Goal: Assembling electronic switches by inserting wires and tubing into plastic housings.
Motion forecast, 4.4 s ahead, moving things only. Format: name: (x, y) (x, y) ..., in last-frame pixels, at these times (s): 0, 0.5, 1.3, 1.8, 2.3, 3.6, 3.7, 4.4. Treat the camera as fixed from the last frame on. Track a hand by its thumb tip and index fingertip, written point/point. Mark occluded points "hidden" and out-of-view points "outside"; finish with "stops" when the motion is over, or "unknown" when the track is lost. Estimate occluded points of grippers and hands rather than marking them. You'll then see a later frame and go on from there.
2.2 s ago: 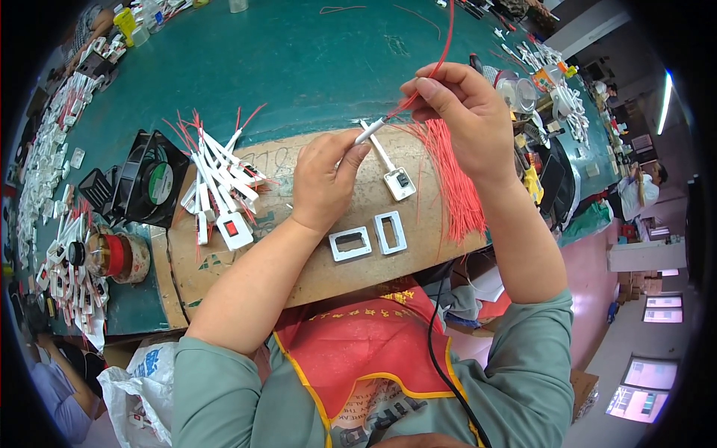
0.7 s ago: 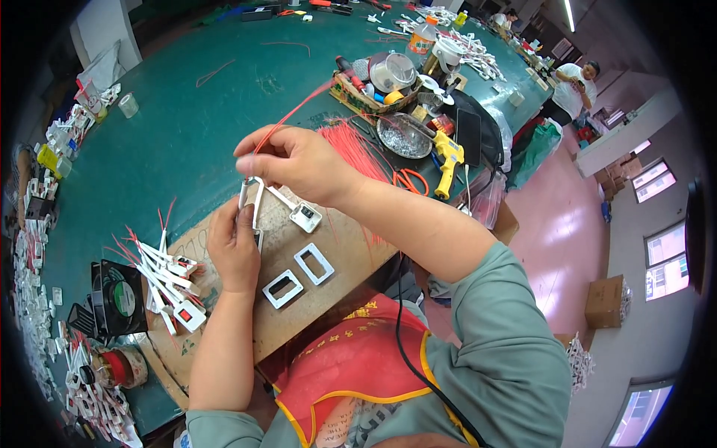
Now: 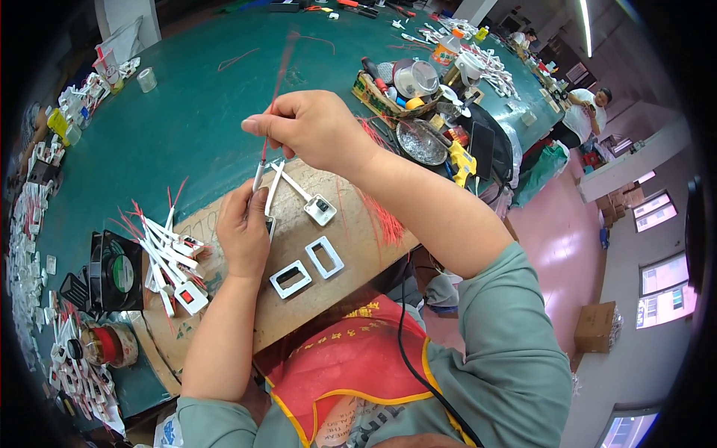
white switch housing with tube: (257, 185) (248, 178) (235, 178) (236, 177) (230, 197) (241, 202) (242, 203) (181, 220)
pair of red wires: (273, 101) (265, 102) (217, 112) (220, 114) (168, 170) (189, 166) (189, 166) hidden
left hand: (262, 193)/(257, 184) (255, 189)/(252, 180) (236, 184)/(243, 177) (235, 184)/(245, 178) (210, 185)/(216, 181) (211, 188)/(225, 183) (212, 188)/(226, 183) (215, 193)/(229, 188)
right hand: (253, 129)/(267, 139) (239, 146)/(250, 143) (213, 138)/(223, 138) (215, 143)/(220, 137) (246, 199)/(251, 186) (276, 224)/(279, 216) (275, 216)/(277, 209) (197, 224)/(195, 209)

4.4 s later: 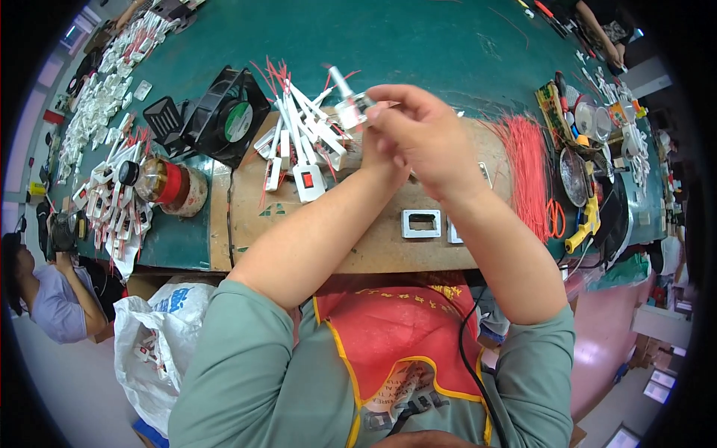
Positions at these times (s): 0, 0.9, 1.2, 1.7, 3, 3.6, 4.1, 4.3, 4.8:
white switch housing with tube: hidden (434, 142) (442, 124) (456, 128) hidden hidden hidden (472, 141) (473, 141)
pair of red wires: hidden hidden hidden (543, 165) (557, 92) stops
left hand: (386, 99)/(400, 103) (433, 146)/(427, 132) (439, 132)/(432, 118) (444, 128)/(442, 121) unknown
right hand: (369, 116)/(366, 101) (519, 181)/(528, 187) (527, 183)/(529, 190) (550, 164)/(543, 160) (580, 87)/(567, 77) stops

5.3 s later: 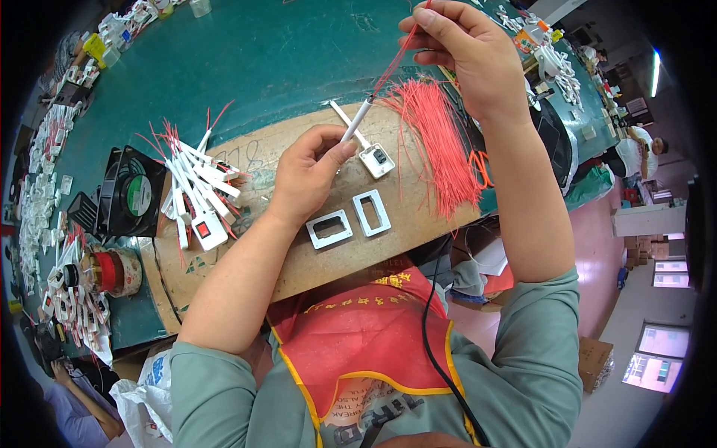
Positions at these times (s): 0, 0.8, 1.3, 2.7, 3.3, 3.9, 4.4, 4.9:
white switch housing with tube: (351, 131) (347, 131) (348, 130) (332, 136) (305, 129) (301, 133) (295, 121) (220, 182)
pair of red wires: (412, 31) (413, 36) hidden (336, 59) (255, 77) (253, 82) (247, 88) hidden
left hand: (350, 148)/(351, 139) (351, 147)/(349, 137) (350, 147)/(347, 137) (336, 134)/(336, 129) (309, 119)/(303, 118) (291, 113)/(294, 116) (272, 114)/(298, 114) (288, 116)/(301, 114)

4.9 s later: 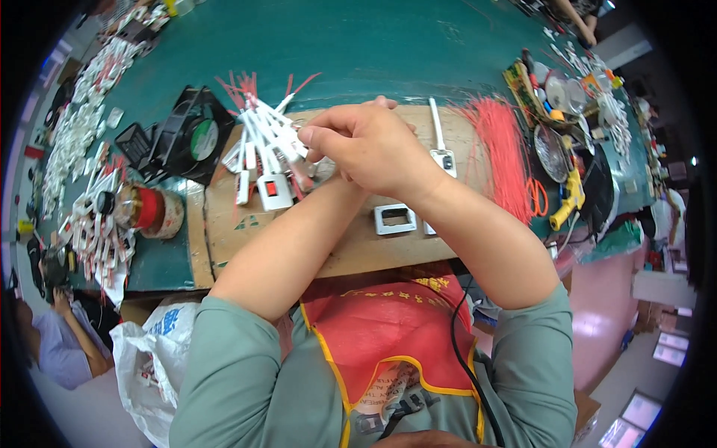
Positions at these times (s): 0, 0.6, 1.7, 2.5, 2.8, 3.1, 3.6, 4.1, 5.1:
white switch housing with tube: (441, 147) (432, 145) (443, 152) (431, 156) (423, 154) (428, 156) (436, 154) stops
pair of red wires: hidden hidden hidden hidden (509, 173) (541, 92) (514, 59) (509, 61) (495, 60)
left hand: (378, 101)/(388, 103) (411, 119)/(408, 115) (416, 123)/(409, 116) (397, 118)/(394, 112) (394, 116)/(393, 109) (417, 129)/(419, 122) (435, 145)/(435, 135) stops
right hand: (318, 132)/(317, 128) (427, 163)/(436, 150) (500, 172)/(516, 179) (516, 166)/(514, 174) (519, 159)/(510, 152) (538, 109)/(527, 101) (525, 44)/(517, 40) (520, 43)/(511, 40) (499, 58)/(491, 46)

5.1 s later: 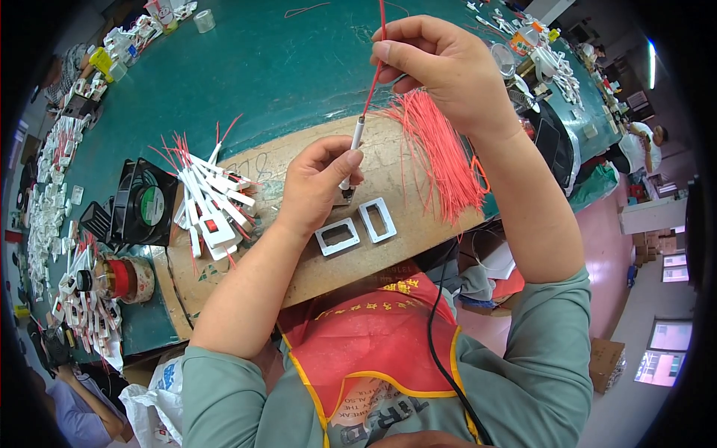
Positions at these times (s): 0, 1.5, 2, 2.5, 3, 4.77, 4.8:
white switch housing with tube: (351, 166) (347, 164) (344, 163) (317, 156) (316, 156) hidden hidden
pair of red wires: (382, 54) (355, 78) (349, 88) (273, 96) (273, 97) hidden hidden
left hand: (356, 156)/(358, 147) (350, 152)/(353, 144) (345, 147)/(346, 141) (303, 128)/(303, 129) (303, 128)/(301, 130) (325, 199)/(312, 193) (279, 179)/(263, 181)
right hand: (382, 51)/(377, 41) (355, 96)/(341, 99) (361, 106)/(349, 105) (341, 183)/(347, 172) (338, 176)/(345, 175) (413, 133)/(402, 129) (427, 141)/(416, 136)

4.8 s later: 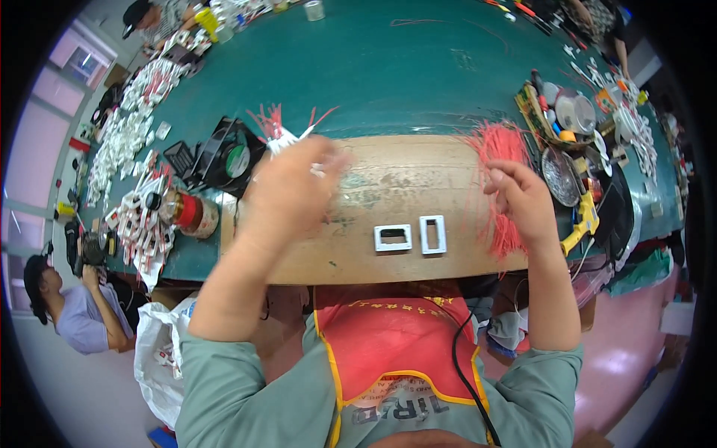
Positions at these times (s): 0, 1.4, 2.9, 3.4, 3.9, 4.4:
bunch of wired white switch housings: (282, 143) (294, 159) (316, 181) (227, 136) (83, 212) (100, 219)
left hand: (356, 172)/(341, 170) (300, 141)/(280, 104) (335, 170)/(333, 125) (261, 100)/(275, 36) (85, 194)/(76, 153) (103, 220)/(94, 188)
right hand: (494, 175)/(486, 168) (452, 269)/(455, 260) (433, 276)/(433, 266) (437, 276)/(434, 268) (426, 270)/(424, 264) (426, 272)/(424, 267)

